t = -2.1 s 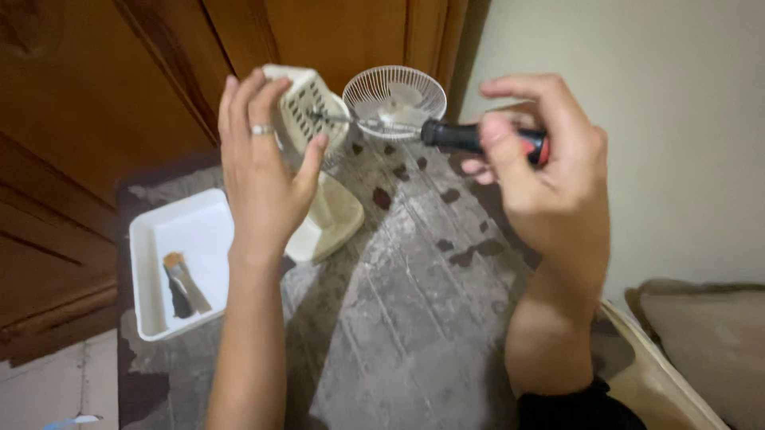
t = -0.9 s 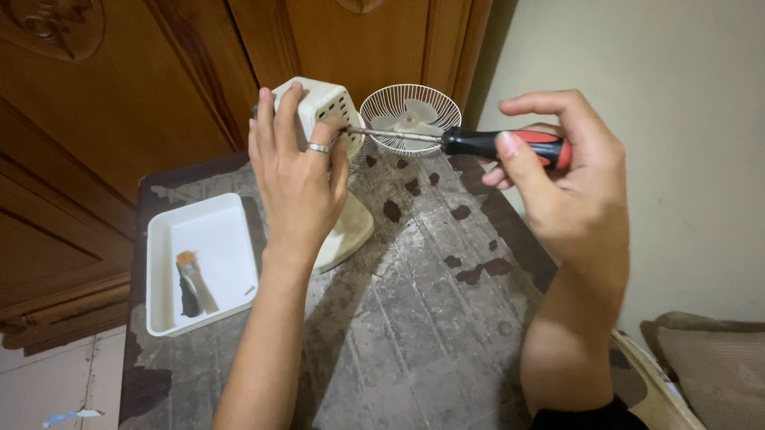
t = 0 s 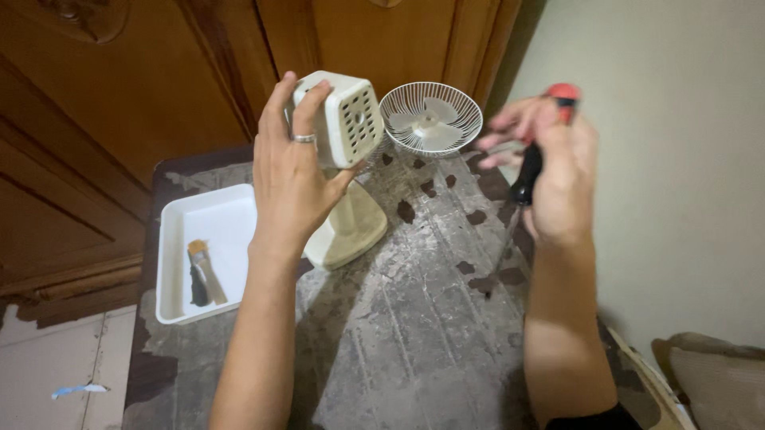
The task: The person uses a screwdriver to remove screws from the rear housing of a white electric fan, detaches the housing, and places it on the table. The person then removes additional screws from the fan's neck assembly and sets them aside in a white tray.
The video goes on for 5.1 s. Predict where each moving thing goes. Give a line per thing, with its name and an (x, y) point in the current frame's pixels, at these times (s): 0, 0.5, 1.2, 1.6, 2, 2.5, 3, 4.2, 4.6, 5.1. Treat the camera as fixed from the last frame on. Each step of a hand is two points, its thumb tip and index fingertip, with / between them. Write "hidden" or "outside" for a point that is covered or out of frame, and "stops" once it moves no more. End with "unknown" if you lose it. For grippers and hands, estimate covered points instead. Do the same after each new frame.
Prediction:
red and black screwdriver: (524, 189) (428, 190) (442, 186) (503, 127) (494, 119) (492, 122) (490, 121) (483, 131) (480, 142) (482, 147)
right hand: (555, 108)/(527, 135) (394, 143)/(386, 111) (435, 125)/(430, 120) (551, 102)/(563, 103) (557, 103)/(571, 106) (554, 108)/(569, 109) (555, 110)/(572, 110) (535, 130)/(560, 120) (538, 141)/(536, 132) (532, 152)/(549, 116)

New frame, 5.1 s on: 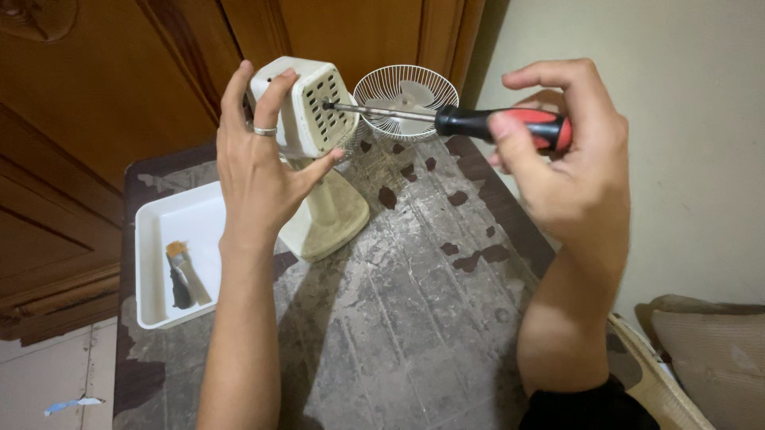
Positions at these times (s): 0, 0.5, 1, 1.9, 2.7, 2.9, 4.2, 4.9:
red and black screwdriver: (454, 121) (448, 120) (453, 117) (468, 132) (513, 78) (465, 74) (469, 119) (484, 123)
white vented rear motor housing: (305, 105) (301, 104) (299, 103) (309, 104) (335, 107) (352, 111) (399, 138) (421, 125)
white electric fan body: (320, 189) (319, 186) (315, 182) (319, 184) (323, 197) (326, 207) (278, 140) (278, 140)
small metal screw: (327, 105) (323, 102) (328, 98) (345, 102) hidden hidden (412, 146) (413, 127)
left hand: (344, 158)/(287, 74) (340, 164)/(236, 60) (332, 149)/(239, 67) (340, 155)/(250, 61) (372, 159)/(277, 67) (385, 162)/(295, 72) (415, 218)/(352, 78) (396, 201)/(360, 115)
right hand: (504, 122)/(519, 84) (495, 117)/(504, 88) (498, 119)/(502, 99) (498, 164)/(495, 121) (530, 90)/(514, 81) (465, 92)/(461, 87) (473, 147)/(407, 70) (484, 142)/(448, 132)

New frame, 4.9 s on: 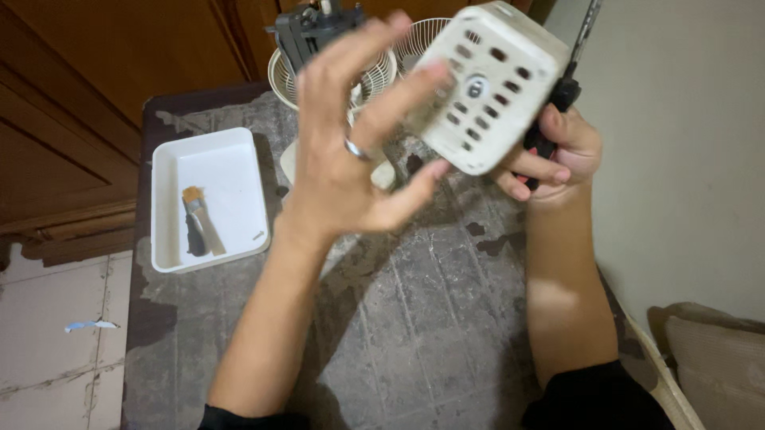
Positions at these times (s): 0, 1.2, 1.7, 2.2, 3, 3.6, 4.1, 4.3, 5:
red and black screwdriver: (565, 91) (555, 97) (527, 88) (529, 83) (532, 86) (498, 153) (411, 205) (405, 210) (319, 227)
white vented rear motor housing: (488, 86) (481, 84) (452, 73) (451, 72) (445, 89) (458, 183) (405, 211) (396, 211) (410, 219)
small metal screw: (476, 87) hidden hidden (407, 86) (403, 110) hidden hidden hidden hidden
left hand: (455, 172)/(435, 64) (438, 110)/(434, 88) (398, 92)/(388, 80) (400, 104)/(393, 89) (391, 126)/(381, 114) (395, 172)/(396, 159) (343, 264)/(344, 253) (346, 273)/(350, 260) (309, 249)/(295, 245)
right hand: (559, 115)/(520, 98) (546, 109)/(507, 92) (502, 89)/(465, 79) (503, 84)/(471, 63) (507, 88)/(476, 76) (469, 182)/(460, 180) (415, 235)/(419, 217) (410, 244)/(412, 233) (293, 247)/(290, 238)

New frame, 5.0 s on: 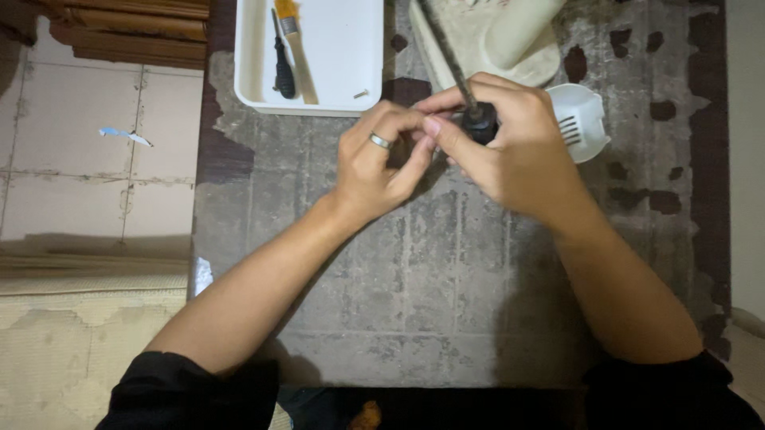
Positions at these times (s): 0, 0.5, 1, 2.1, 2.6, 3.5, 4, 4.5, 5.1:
red and black screwdriver: (473, 110) (469, 93) (340, 77) (262, 60) (337, 102) (655, 126) (639, 143) (597, 168) (644, 156)
white vented rear motor housing: (571, 123) (571, 123) (571, 123) (571, 123) (571, 123) (560, 123) (547, 132) (536, 130) (574, 85)
small metal screw: hidden (406, 106) hidden hidden hidden (259, 58) stops
left hand: (433, 133)/(424, 123) (404, 122)/(387, 88) (204, 52)/(195, 31) (211, 49)/(224, 28) (235, 46)/(234, 27) (544, 170)/(536, 67) (542, 176)/(532, 70) (522, 121)/(513, 70) (516, 127)/(517, 84)
right hand: (430, 126)/(425, 112) (414, 108)/(411, 102) (310, 104)/(317, 93) (250, 73)/(257, 60) (321, 105)/(310, 87) (629, 102)/(635, 76) (606, 125)/(601, 106) (556, 160)/(571, 160) (597, 136)/(621, 132)

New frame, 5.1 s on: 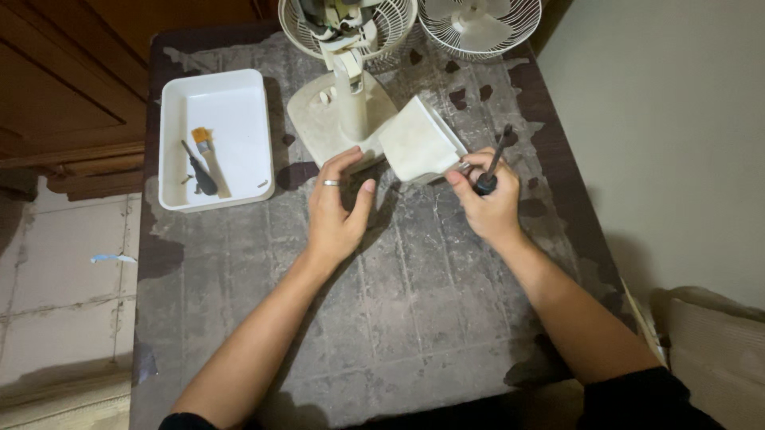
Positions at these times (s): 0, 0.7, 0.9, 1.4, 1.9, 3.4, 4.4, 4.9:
red and black screwdriver: (488, 179) (341, 211) (284, 159) (189, 60) (188, 62) (407, 146) (435, 138) (436, 149)
white vented rear motor housing: (417, 142) (282, 184) (217, 134) (148, 15) (165, 31) (179, 31) stops
white electric fan body: (349, 81) (349, 81) (349, 81) (349, 81) (349, 81) (341, 53) (355, 72) (345, 84)
left hand: (370, 182)/(358, 153) (286, 226)/(232, 158) (229, 183)/(159, 114) (175, 65)/(132, 19) (182, 68)/(162, 45) (349, 151)/(328, 112) (373, 162)/(334, 105) (362, 139)/(321, 108)
right hand: (448, 173)/(464, 166) (305, 214)/(312, 197) (263, 166)/(253, 149) (186, 63)/(169, 41) (190, 71)/(181, 47) (385, 148)/(385, 136) (415, 125)/(407, 115) (408, 141)/(401, 136)

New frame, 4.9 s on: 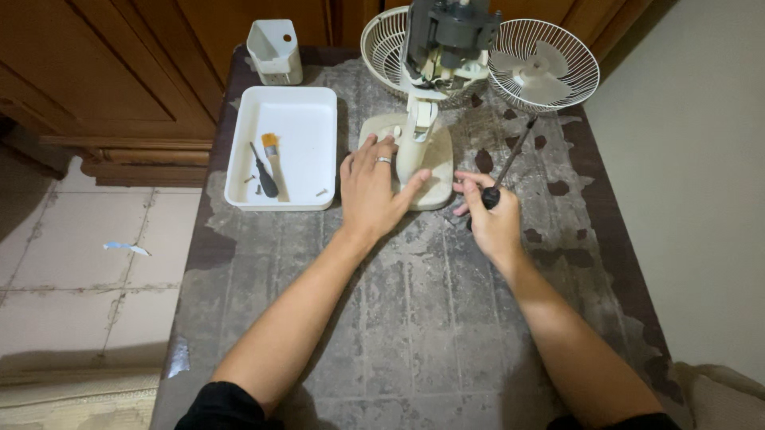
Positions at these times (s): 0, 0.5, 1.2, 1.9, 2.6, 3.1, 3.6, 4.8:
red and black screwdriver: (493, 192) (464, 187) (515, 168) (563, 98) (530, 128) (494, 164) (530, 148) (543, 123)
left hand: (426, 174)/(391, 140) (433, 164)/(397, 108) (425, 126)/(404, 80) (424, 125)/(403, 88) (422, 132)/(408, 93) (423, 127)/(408, 93) stops
right hand: (467, 181)/(458, 176) (451, 189)/(456, 186) (526, 185)/(506, 166) (625, 75)/(624, 73) (575, 123)/(580, 108) (523, 182)/(522, 165) (544, 163)/(537, 140) (591, 92)/(589, 104)

